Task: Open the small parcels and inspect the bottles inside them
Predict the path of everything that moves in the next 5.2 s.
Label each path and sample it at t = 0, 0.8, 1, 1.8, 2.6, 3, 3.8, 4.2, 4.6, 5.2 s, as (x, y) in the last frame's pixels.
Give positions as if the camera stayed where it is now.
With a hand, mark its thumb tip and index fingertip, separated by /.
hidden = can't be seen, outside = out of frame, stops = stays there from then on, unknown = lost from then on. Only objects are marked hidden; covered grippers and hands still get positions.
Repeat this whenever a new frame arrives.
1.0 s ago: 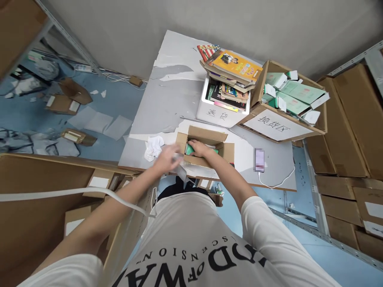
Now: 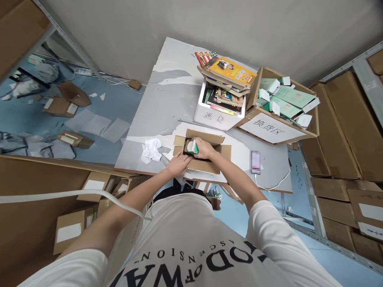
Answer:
opened small cardboard parcel: (203, 152) (195, 127) (197, 128) stops
green and white bottle box: (194, 147) (219, 162) (208, 161) (204, 161) (205, 161) (211, 162) hidden hidden hidden (220, 168)
cream bottle with strap: (191, 147) (220, 161) (209, 160) hidden (216, 163) (229, 147) (212, 148) (219, 161) (221, 155) (219, 152)
left hand: (187, 167)/(193, 160) (186, 145)/(190, 135) (188, 153)/(192, 136) (204, 170)/(205, 153) (207, 170)/(206, 151) (206, 173)/(206, 149) (215, 173)/(204, 150) (207, 178)/(216, 167) (213, 177)/(207, 161) (207, 171)/(205, 163)
right hand: (195, 156)/(192, 141) (214, 171)/(226, 155) (205, 168)/(212, 154) (208, 165)/(202, 162) (228, 172)/(215, 159) (249, 167)/(254, 154) (220, 170)/(214, 164) (246, 148)/(234, 136) (235, 138)/(232, 132) (242, 137)/(235, 126)

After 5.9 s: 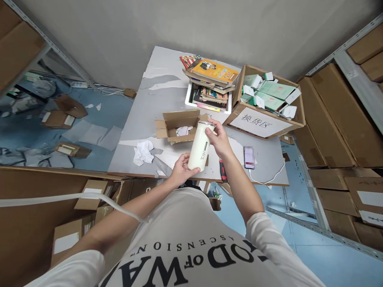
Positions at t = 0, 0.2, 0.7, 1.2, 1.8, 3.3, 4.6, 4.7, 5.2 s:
green and white bottle box: (206, 161) (206, 161) (206, 161) (206, 161) (197, 160) (195, 159) (209, 150) (234, 133) (271, 94)
cream bottle with strap: (200, 147) (200, 147) (202, 146) (204, 146) (204, 155) (195, 158) hidden hidden hidden
left hand: (200, 169)/(193, 157) (195, 169)/(193, 159) (194, 167)/(191, 157) (186, 160)/(192, 156) (196, 168)/(195, 151) (194, 164)/(193, 156) (178, 172)/(176, 162) (176, 173)/(174, 166) (162, 175)/(159, 170)
right hand: (206, 129)/(207, 122) (214, 130)/(213, 117) (214, 132)/(217, 125) (218, 136)/(223, 127) (213, 158)/(217, 146) (200, 164)/(198, 156) (213, 153)/(213, 142) (244, 137)/(249, 123) (275, 98)/(290, 94)

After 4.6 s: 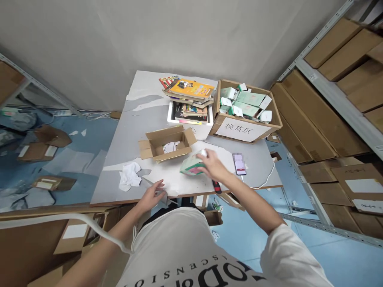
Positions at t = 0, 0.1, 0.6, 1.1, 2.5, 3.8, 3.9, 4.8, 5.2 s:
opened small cardboard parcel: (168, 144) (168, 144) (168, 144) (168, 144) (176, 171) (180, 174) (179, 173) (173, 173) (173, 176)
green and white bottle box: (194, 164) (213, 145) (245, 103) stops
red and black utility knife: (216, 186) (216, 186) (216, 186) (216, 186) (216, 186) (214, 175) (213, 172) (172, 173) (185, 174)
left hand: (166, 192)/(164, 182) (164, 194)/(162, 186) (150, 198)/(147, 193) (153, 180)/(150, 175) (160, 192)/(161, 179) (178, 187)/(182, 183) (178, 188)/(183, 182) (173, 192)/(181, 182) (173, 192)/(182, 182)
right hand: (197, 168)/(196, 156) (222, 148)/(225, 134) (249, 105)/(262, 100) (219, 139)/(229, 131) (191, 187)/(194, 182) (214, 184)/(217, 176) (215, 179)/(218, 172) (182, 178)/(168, 173) (195, 176)/(183, 174)

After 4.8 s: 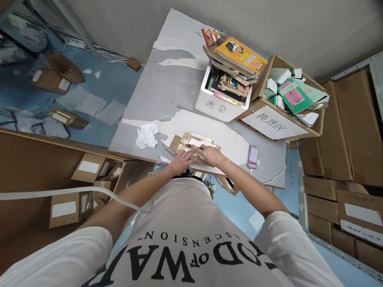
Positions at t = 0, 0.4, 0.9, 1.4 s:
red and black utility knife: (195, 147) (207, 153) (232, 162) (231, 156)
right hand: (203, 154)/(191, 145) (216, 158)/(204, 151) (246, 171)/(232, 160) (229, 166)/(229, 157)

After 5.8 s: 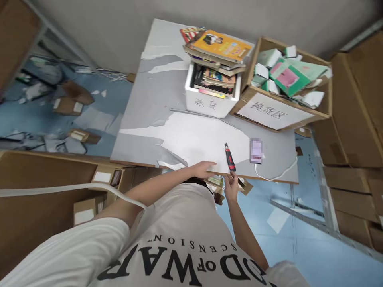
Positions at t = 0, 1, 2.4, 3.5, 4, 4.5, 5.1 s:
sealed cardboard parcel with white label: hidden (78, 216) (133, 189) (75, 210) (5, 251) (133, 188) (194, 142)
right hand: (226, 177)/(230, 171) (119, 182)/(124, 177) (142, 181)/(144, 174) (86, 192)/(90, 186) (42, 214)/(57, 199) (168, 191)/(171, 177) (212, 149)/(213, 143)

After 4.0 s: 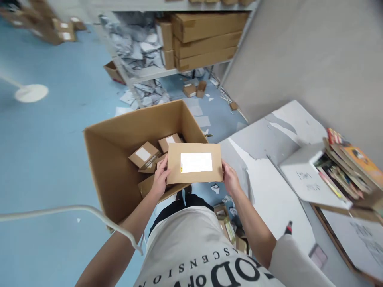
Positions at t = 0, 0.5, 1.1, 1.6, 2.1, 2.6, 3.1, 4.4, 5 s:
sealed cardboard parcel with white label: (194, 163) (260, 197) (291, 201) (288, 199) (287, 198) (286, 197) (296, 199) (284, 199) (288, 203)
left hand: (173, 169)/(171, 155) (241, 186)/(240, 169) (275, 187)/(271, 175) (273, 188)/(268, 175) (270, 193)/(266, 183) (264, 195)/(263, 185) (274, 191)/(269, 183) (265, 190)/(261, 185) (272, 185)/(264, 185)
right hand: (225, 165)/(218, 158) (277, 222)/(272, 211) (302, 221)/(299, 215) (293, 222)/(301, 231) (280, 220)/(283, 220) (282, 220)/(283, 216) (301, 223)/(295, 219) (284, 224)/(285, 219) (300, 222)/(292, 225)

